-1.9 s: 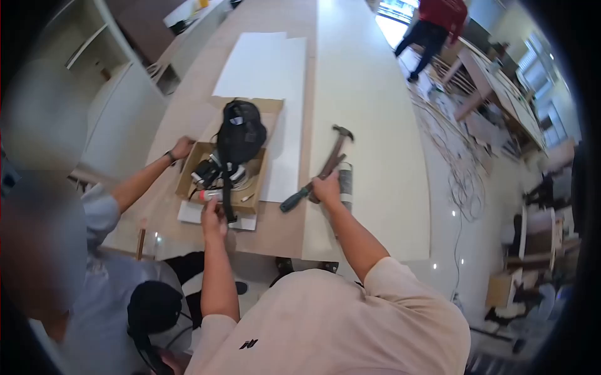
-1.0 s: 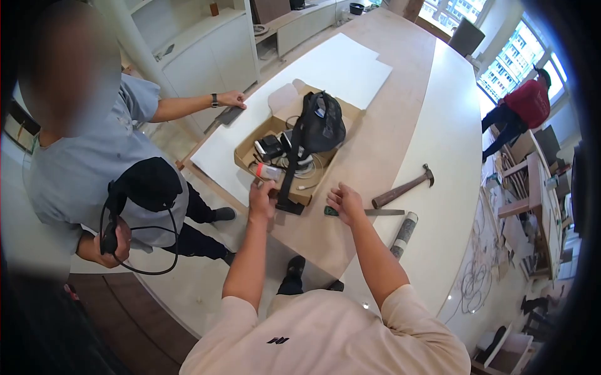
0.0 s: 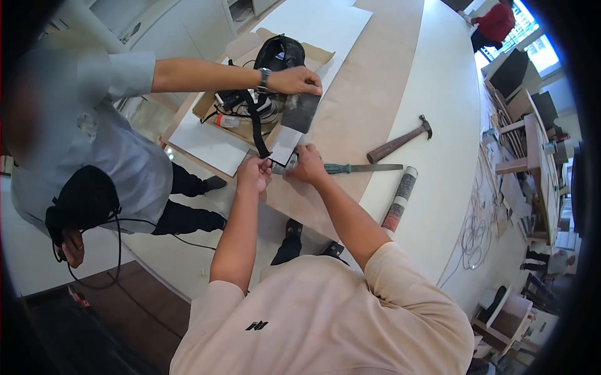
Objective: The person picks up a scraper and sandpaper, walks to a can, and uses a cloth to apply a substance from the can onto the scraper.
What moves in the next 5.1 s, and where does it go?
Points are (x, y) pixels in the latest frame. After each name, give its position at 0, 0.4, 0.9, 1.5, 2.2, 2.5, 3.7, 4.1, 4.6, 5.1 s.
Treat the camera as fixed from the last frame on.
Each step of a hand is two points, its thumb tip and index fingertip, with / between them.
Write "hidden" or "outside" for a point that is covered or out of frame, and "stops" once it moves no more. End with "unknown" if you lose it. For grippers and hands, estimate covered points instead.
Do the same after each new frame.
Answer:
dark metal scraper blade: (282, 169) (278, 166) (291, 187) (404, 260) (427, 275) (435, 290) (457, 307) (463, 301) (441, 259) (435, 254)
left hand: (261, 158)/(262, 156) (260, 149)/(260, 147) (252, 145)/(255, 142) (318, 192)/(318, 188) (431, 279)/(434, 266) (439, 288)/(445, 278) (460, 310)/(464, 302) (464, 307)/(467, 298) (401, 278)/(394, 268) (274, 224)/(267, 218)
right hand: (287, 174)/(298, 150) (283, 178)/(299, 153) (303, 192)/(310, 182) (420, 275)/(418, 268) (436, 293)/(436, 286) (452, 292)/(455, 284) (472, 305)/(469, 305) (471, 306)/(470, 304) (453, 268)/(451, 258) (447, 235)/(444, 235)

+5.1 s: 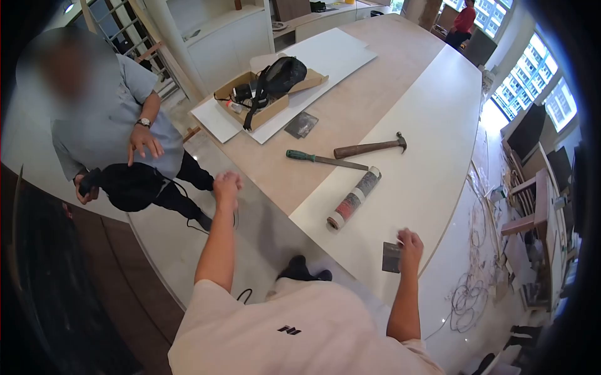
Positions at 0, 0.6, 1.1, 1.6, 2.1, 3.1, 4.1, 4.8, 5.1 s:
glue-stained scraper blade: hidden hidden hidden (245, 102) (245, 102) (252, 134) (385, 322) (410, 277) (418, 284)
green-handled file: (326, 160) (326, 160) (326, 160) (326, 160) (326, 160) (326, 160) (329, 160) (331, 176) (344, 180)
white laminate sheets: (305, 70) (305, 70) (310, 66) (309, 67) (308, 65) (324, 66) (328, 70) stops
open cardboard box of gear: (264, 95) (264, 95) (265, 92) (300, 87) (291, 79) (282, 87) stops
left hand: (235, 173)/(233, 170) (214, 137)/(212, 138) (223, 119)/(225, 118) (268, 100)/(268, 98) (259, 96)/(260, 94) (231, 113)/(230, 110) (299, 160)/(301, 153) (308, 190)/(308, 181) (345, 203)/(347, 194)
right hand: (404, 231)/(402, 233) (272, 141)/(284, 139) (271, 124)/(271, 123) (322, 118)/(323, 119) (277, 139)/(274, 141) (255, 144)/(261, 141) (385, 334)/(386, 326) (409, 289)/(405, 282) (415, 292)/(411, 285)

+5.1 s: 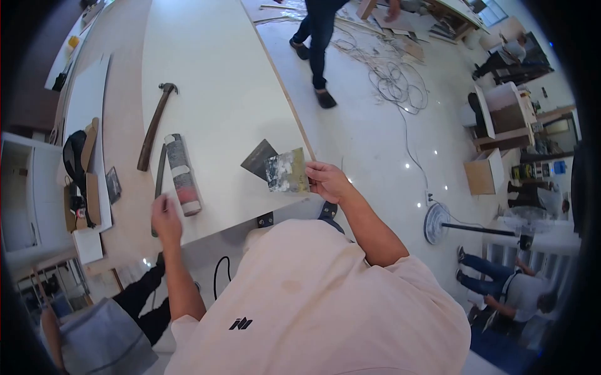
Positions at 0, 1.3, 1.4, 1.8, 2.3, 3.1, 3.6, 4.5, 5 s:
dark metal scraper blade: (258, 159) (258, 159) (258, 159) (261, 157) (261, 158) hidden hidden (267, 140) (267, 140)
glue-stained scraper blade: (287, 172) (323, 138) (330, 123) (361, 71) (392, 47) outside outside outside outside
left hand: (170, 200)/(164, 193) (334, 156)/(318, 139) (344, 147)/(325, 128) (282, 149)/(256, 162) (274, 148)/(249, 163) (344, 2)/(341, 1) outside outside outside
right hand: (307, 168)/(298, 166) (317, 143)/(306, 142) (326, 129)/(309, 136) (359, 62)/(334, 81) (384, 56)/(368, 60) outside outside outside outside

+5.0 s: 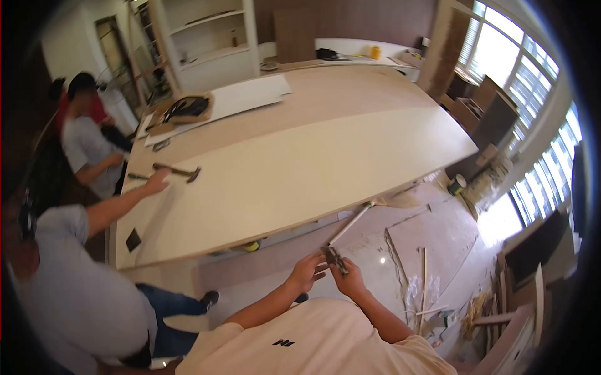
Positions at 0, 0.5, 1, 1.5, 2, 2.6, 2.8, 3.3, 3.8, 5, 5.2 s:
glue-stained scraper blade: (334, 260) (335, 259) (338, 260) (340, 259) (347, 252) (353, 252) (353, 253) (331, 276) (335, 266) (261, 255) (246, 239)
left hand: (322, 256)/(326, 253) (319, 260)/(320, 255) (321, 259)/(325, 255) (319, 260)/(323, 256) (326, 269)/(329, 264) (338, 262)/(340, 259) (339, 256)/(339, 253) (321, 270)/(321, 271) (325, 274)/(325, 263) (146, 240)/(142, 244) (137, 238)/(126, 248)
right hand: (334, 265)/(334, 263) (348, 259)/(342, 256) (349, 261)/(345, 257) (351, 261)/(348, 257) (358, 258)/(357, 255) (359, 259)/(358, 258) (357, 262)/(356, 259) (339, 269)/(334, 266) (342, 261)/(339, 259) (263, 251)/(262, 245) (248, 238)/(249, 233)

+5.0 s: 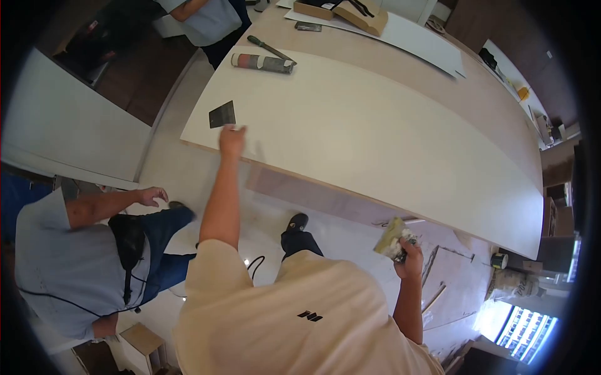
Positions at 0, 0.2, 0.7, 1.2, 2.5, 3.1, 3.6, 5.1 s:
dark metal scraper blade: (222, 115) (223, 113) (221, 118) (322, 157) (349, 138) (442, 291) (456, 337) outside
glue-stained scraper blade: (395, 240) (393, 213) (389, 204) (402, 222) (430, 202) (380, 327) (351, 374) outside
left hand: (245, 127)/(234, 127) (232, 116)/(207, 121) (227, 118)/(211, 120) (318, 156)/(321, 150) (347, 128)/(361, 131) (453, 290)/(451, 296) (462, 341)/(458, 342) outside
right hand: (402, 240)/(401, 230) (400, 217)/(398, 209) (395, 209)/(395, 204) (409, 224)/(408, 221) (430, 213)/(430, 211) (376, 331)/(376, 330) outside/(343, 374) outside

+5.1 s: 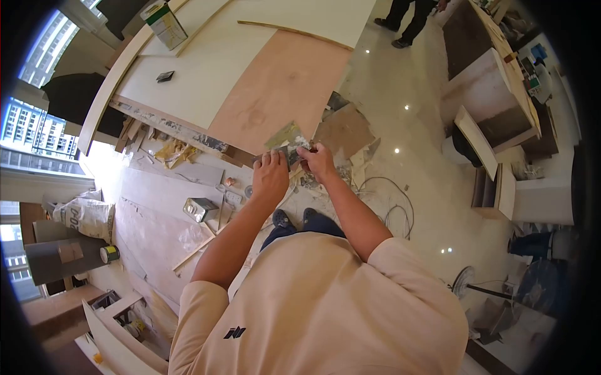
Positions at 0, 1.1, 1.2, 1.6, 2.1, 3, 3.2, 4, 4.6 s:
dark metal scraper blade: (273, 156) hidden hidden hidden hidden (219, 212) (210, 212) (222, 231) (249, 283)
glue-stained scraper blade: (288, 142) (289, 136) (288, 136) (289, 137) (291, 137) (250, 132) (234, 152) (207, 173) hidden
left hand: (282, 167)/(279, 153) (301, 154)/(295, 138) (301, 150)/(295, 135) (301, 155)/(299, 136) (295, 144)/(291, 136) (210, 221)/(205, 212) (187, 203)/(197, 201) (202, 198)/(207, 200) (237, 285)/(240, 286)
right hand: (299, 148)/(305, 151) (300, 148)/(300, 145) (302, 147)/(301, 142) (301, 148)/(300, 144) (300, 145)/(301, 146) (267, 137)/(265, 131) (247, 162)/(246, 154) (221, 189)/(220, 179) (271, 160)/(259, 143)

